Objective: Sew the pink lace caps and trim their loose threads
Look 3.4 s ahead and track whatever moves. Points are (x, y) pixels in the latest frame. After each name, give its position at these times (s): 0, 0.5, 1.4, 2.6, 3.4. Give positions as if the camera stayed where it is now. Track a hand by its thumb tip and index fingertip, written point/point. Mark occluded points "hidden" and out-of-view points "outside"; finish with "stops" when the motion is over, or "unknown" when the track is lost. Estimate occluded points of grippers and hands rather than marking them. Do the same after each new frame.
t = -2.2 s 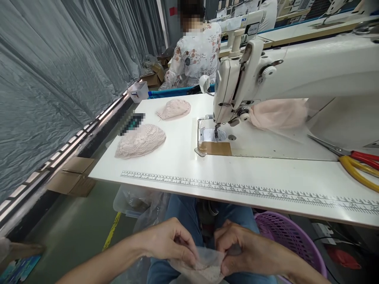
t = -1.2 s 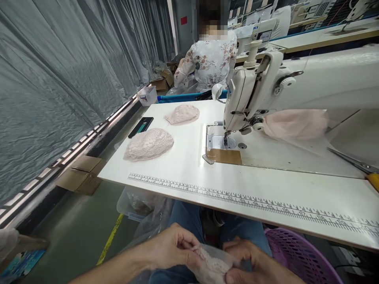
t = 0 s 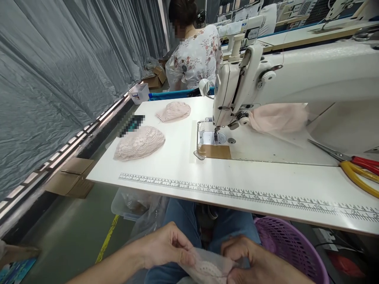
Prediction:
pink lace cap with sheer mesh lining: (207, 268) (209, 269) (204, 268) (204, 264) (207, 260)
left hand: (200, 266)/(202, 265) (200, 265)/(202, 262) (199, 249)/(197, 255) (203, 247)/(200, 250) (206, 272)/(200, 257)
right hand: outside (222, 272)/outside outside (218, 270)/(226, 274) (221, 265)/(223, 264)

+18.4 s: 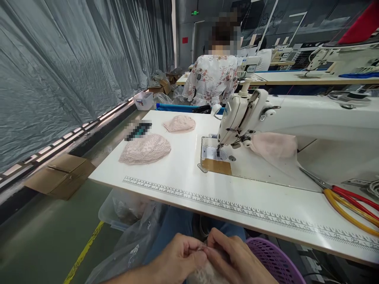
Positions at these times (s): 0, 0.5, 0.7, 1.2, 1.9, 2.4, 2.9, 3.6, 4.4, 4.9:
pink lace cap with sheer mesh lining: (204, 271) (201, 268) (202, 271) (197, 266) (195, 267) (195, 272) (190, 271) (191, 274) (199, 272) (198, 268)
left hand: (212, 256)/(215, 272) (197, 258)/(203, 266) (198, 263)/(202, 270) (189, 250)/(191, 260) (196, 265)/(194, 264) (196, 273)/(193, 269) outside/(193, 276) (192, 282)/(188, 272) (195, 279)/(188, 270) (196, 280)/(190, 272)
right hand: (207, 245)/(214, 260) (225, 260)/(216, 263) (226, 277)/(202, 245) (209, 278)/(213, 276) (203, 265)/(207, 277) (202, 272)/(203, 280) (204, 283)/outside outside/(209, 283) outside outside

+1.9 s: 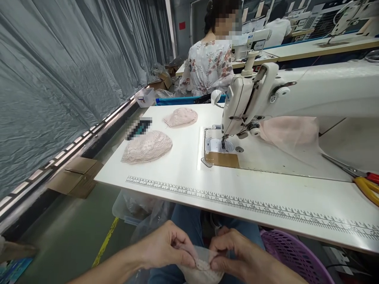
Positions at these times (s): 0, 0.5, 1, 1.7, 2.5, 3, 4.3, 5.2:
pink lace cap with sheer mesh lining: (201, 267) (202, 272) (197, 271) (198, 274) (206, 272) (205, 268) (206, 258) (206, 276)
left hand: (202, 267)/(200, 263) (202, 275)/(200, 268) outside/(200, 277) (198, 283)/(194, 272) (201, 282)/(195, 270) (202, 282)/(197, 271) (203, 278)/(201, 260) (201, 281)/(199, 274)
right hand: (210, 265)/(215, 278) (209, 272)/(210, 280) (213, 283)/outside outside/(218, 282) outside outside (218, 274)/(227, 279) outside

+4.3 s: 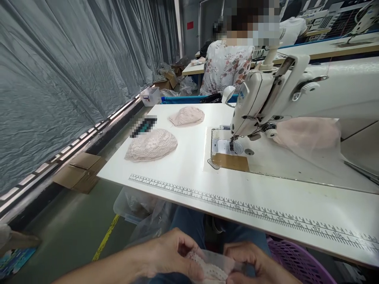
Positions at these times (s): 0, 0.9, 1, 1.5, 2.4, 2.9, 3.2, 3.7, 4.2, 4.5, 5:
pink lace cap with sheer mesh lining: (211, 267) outside outside outside (204, 277) (204, 277) (190, 256) (188, 245) (197, 266) (193, 267) (197, 269)
left hand: outside/(206, 270) outside outside (204, 280)/(205, 283) outside/(199, 270) (195, 276)/(196, 282) (193, 244)/(190, 257) (197, 248)/(202, 244) (188, 251)/(190, 255) (191, 250)/(184, 263) (196, 283)/(193, 272)
right hand: outside outside outside outside (214, 278)/outside (217, 277)/(221, 279) (208, 254)/(204, 233) (198, 245)/(189, 223) (196, 247)/(202, 259) (201, 269)/(208, 272) (202, 269)/(206, 271)

